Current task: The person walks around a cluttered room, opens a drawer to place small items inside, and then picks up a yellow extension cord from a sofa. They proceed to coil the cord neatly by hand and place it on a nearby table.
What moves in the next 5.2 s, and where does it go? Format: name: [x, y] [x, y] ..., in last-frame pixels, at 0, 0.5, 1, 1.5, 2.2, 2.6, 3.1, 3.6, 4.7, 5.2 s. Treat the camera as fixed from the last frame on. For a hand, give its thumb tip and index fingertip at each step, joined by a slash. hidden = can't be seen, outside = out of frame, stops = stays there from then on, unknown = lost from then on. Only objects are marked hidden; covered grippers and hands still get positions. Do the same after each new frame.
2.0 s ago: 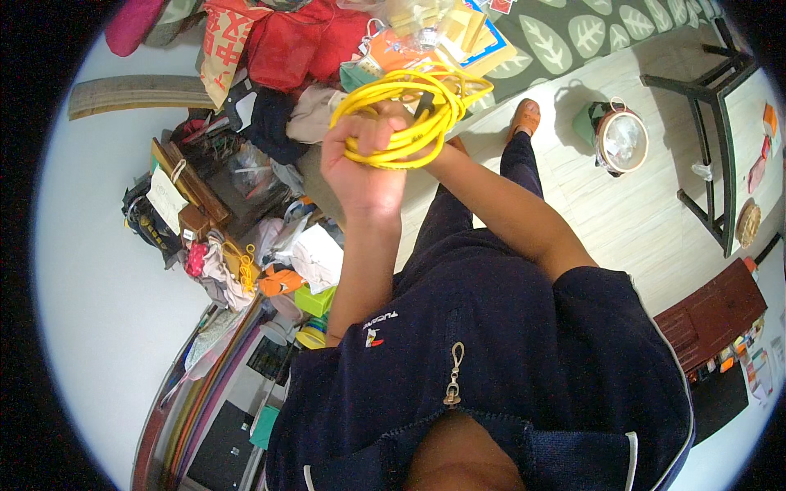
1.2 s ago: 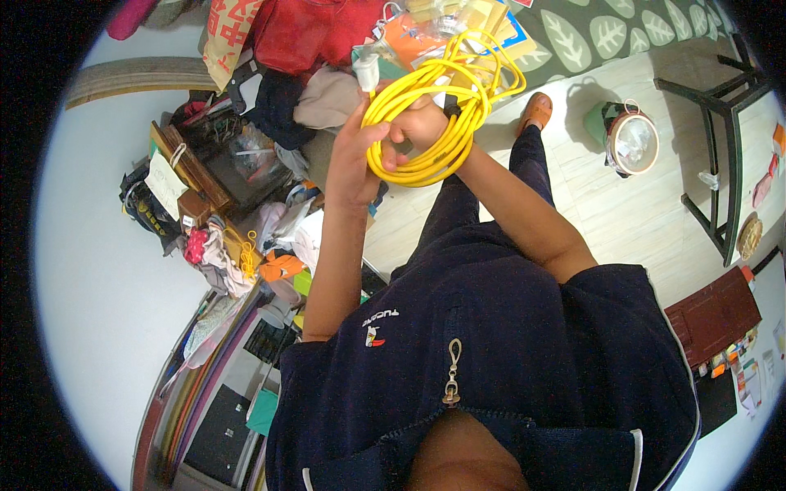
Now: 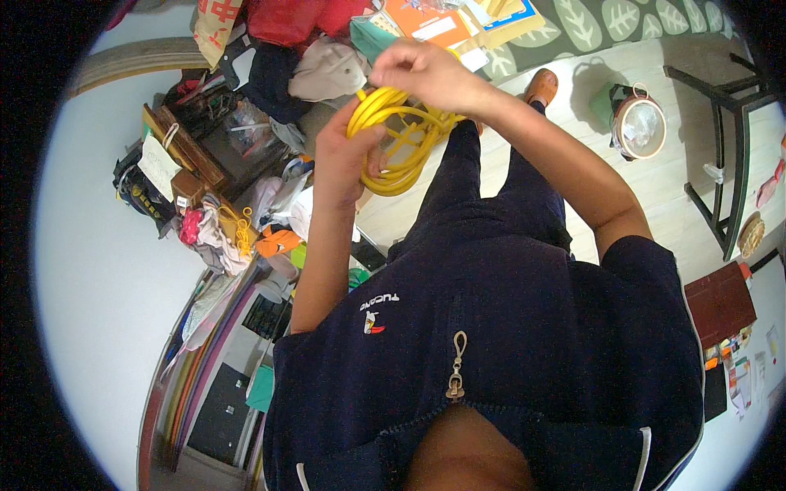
yellow extension cord with power strip: [403, 135] [415, 141] [407, 131] [403, 132] [408, 137] [419, 119] [398, 110] [405, 102] [458, 77] [529, 86]
left hand: [383, 129]/[380, 101] [400, 134]/[394, 99] [385, 135]/[369, 92] [391, 132]/[389, 99] [402, 133]/[396, 99] [381, 138]/[389, 126] [353, 97]/[365, 94] [409, 103]/[411, 92] [481, 129]/[470, 81] [538, 159]/[533, 101]
right hand: [375, 79]/[378, 70] [383, 78]/[378, 86] [373, 54]/[379, 64] [357, 72]/[368, 80] [386, 82]/[396, 73] [485, 15]/[476, 21] [435, 120]/[426, 107] [432, 104]/[427, 96] [458, 67]/[465, 48] [535, 77]/[542, 48]

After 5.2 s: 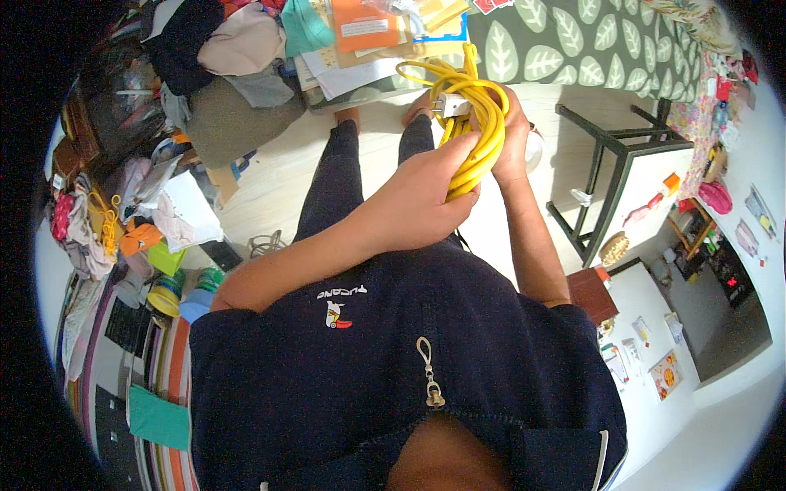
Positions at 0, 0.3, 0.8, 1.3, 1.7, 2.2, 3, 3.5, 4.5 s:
yellow extension cord with power strip: [469, 120] [486, 129] [482, 181] [483, 191] [509, 187] [484, 198] [473, 198] [482, 192] [462, 211]
left hand: [472, 192]/[478, 139] [495, 225]/[513, 158] [486, 283]/[516, 214] [477, 281]/[510, 224] [503, 283]/[534, 240] [501, 270]/[521, 229] [499, 267]/[519, 224] [499, 271]/[514, 222] [469, 284]/[492, 240]
right hand: [469, 109]/[486, 85] [495, 117]/[506, 97] [476, 186]/[485, 145] [504, 181]/[505, 153] [515, 179]/[531, 161] [482, 195]/[488, 176] [460, 207]/[496, 163] [482, 192]/[511, 166] [461, 206]/[491, 195]

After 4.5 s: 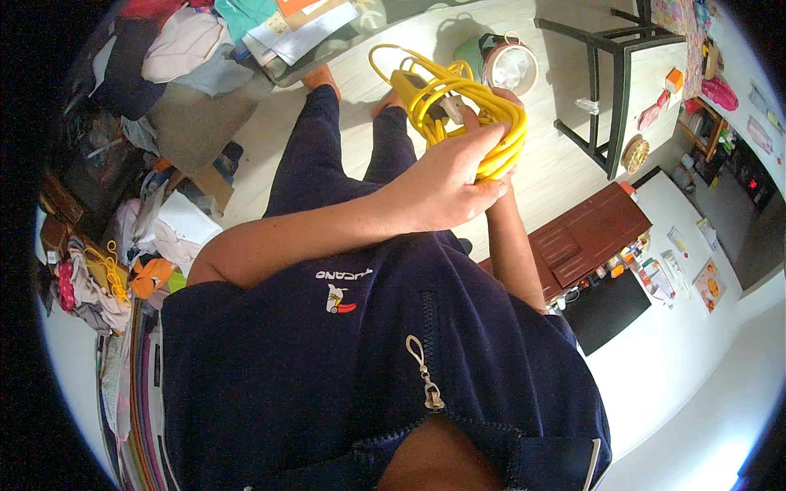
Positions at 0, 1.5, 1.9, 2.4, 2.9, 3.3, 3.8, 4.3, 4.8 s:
yellow extension cord with power strip: [464, 110] [580, 199] [579, 182] [596, 163] [594, 177] [603, 190] [600, 195] [601, 191] [590, 182]
left hand: [498, 187]/[511, 127] [613, 185]/[611, 168] [610, 134]/[606, 118] [639, 165]/[639, 142] [632, 186]/[635, 162] [628, 211]/[633, 181] [631, 217]/[630, 186] [632, 209]/[634, 181] [628, 208]/[628, 182]
right hand: [463, 112]/[494, 92] [589, 199]/[581, 198] [596, 213]/[588, 207] [590, 190]/[590, 171] [586, 188]/[598, 185] [585, 191]/[602, 193] [577, 194]/[599, 187] [572, 194]/[600, 179] [562, 174]/[578, 161]

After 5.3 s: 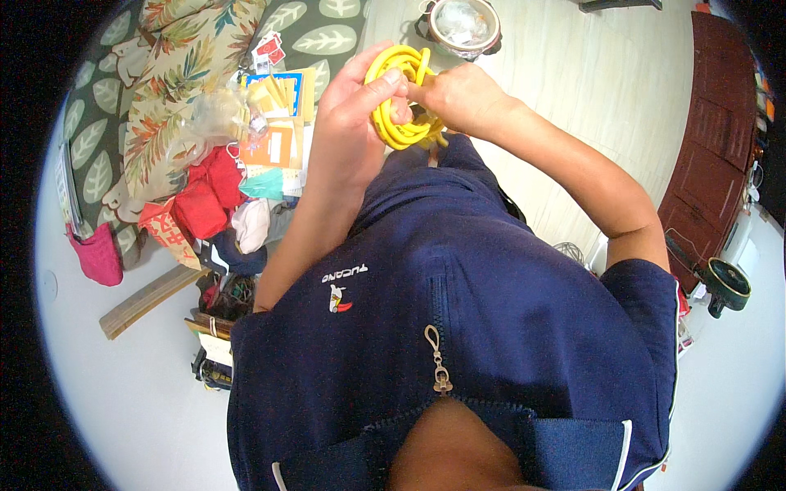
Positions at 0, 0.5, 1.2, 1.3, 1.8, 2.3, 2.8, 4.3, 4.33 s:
yellow extension cord with power strip: [403, 96] [428, 89] [429, 69] [433, 73] [442, 97] [439, 104] [505, 93] [718, 92] [718, 87]
left hand: [388, 73]/[401, 46] [434, 76]/[431, 40] [433, 58]/[435, 14] [441, 65]/[442, 20] [452, 95]/[454, 49] [419, 85]/[430, 44] [549, 114]/[541, 61] [748, 110]/[749, 109] [749, 106]/[750, 104]
right hand: [427, 102]/[420, 92] [451, 108]/[441, 87] [450, 83]/[466, 59] [454, 82]/[467, 59] [462, 98]/[465, 86] [477, 123]/[460, 109] [508, 103]/[498, 91] [691, 106]/[691, 104] [691, 103]/[691, 101]

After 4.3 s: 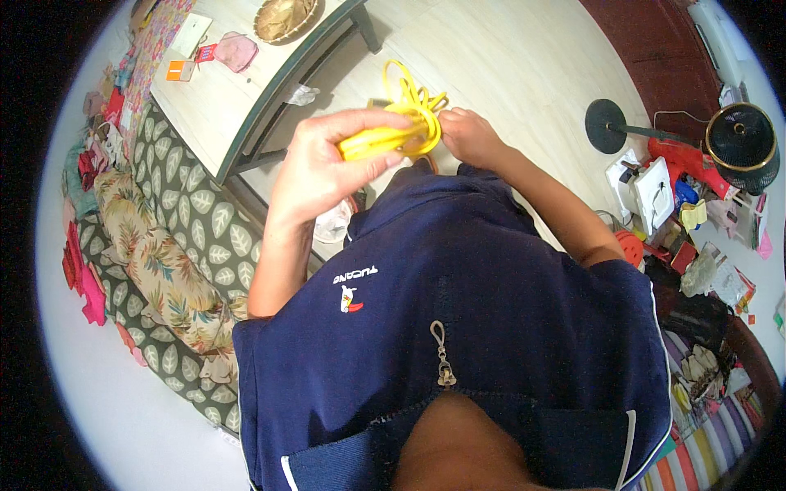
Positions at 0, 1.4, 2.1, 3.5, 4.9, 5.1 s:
yellow extension cord with power strip: [400, 123] outside hidden hidden hidden hidden
right hand: [444, 138]/[443, 132] outside unknown

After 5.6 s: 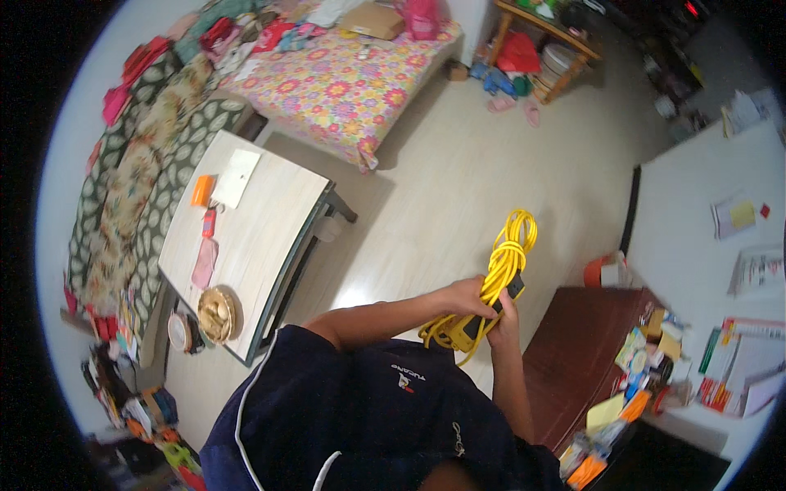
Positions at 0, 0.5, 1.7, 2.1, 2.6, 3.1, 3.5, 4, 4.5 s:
yellow extension cord with power strip: [491, 290] [500, 283] [412, 319] [388, 347] [283, 436] [239, 467] [204, 486] outside outside
left hand: [494, 317]/[485, 289] [515, 294]/[498, 281] [427, 317]/[405, 303] [417, 375]/[369, 343] [313, 459]/[276, 434] [262, 473]/[246, 463] outside/[213, 486] outside outside
right hand: [505, 291]/[498, 279] [513, 271]/[499, 266] [411, 300]/[397, 302] [384, 319]/[369, 327] [279, 422]/[277, 422] [229, 466]/[237, 466] [208, 486]/[208, 482] outside outside

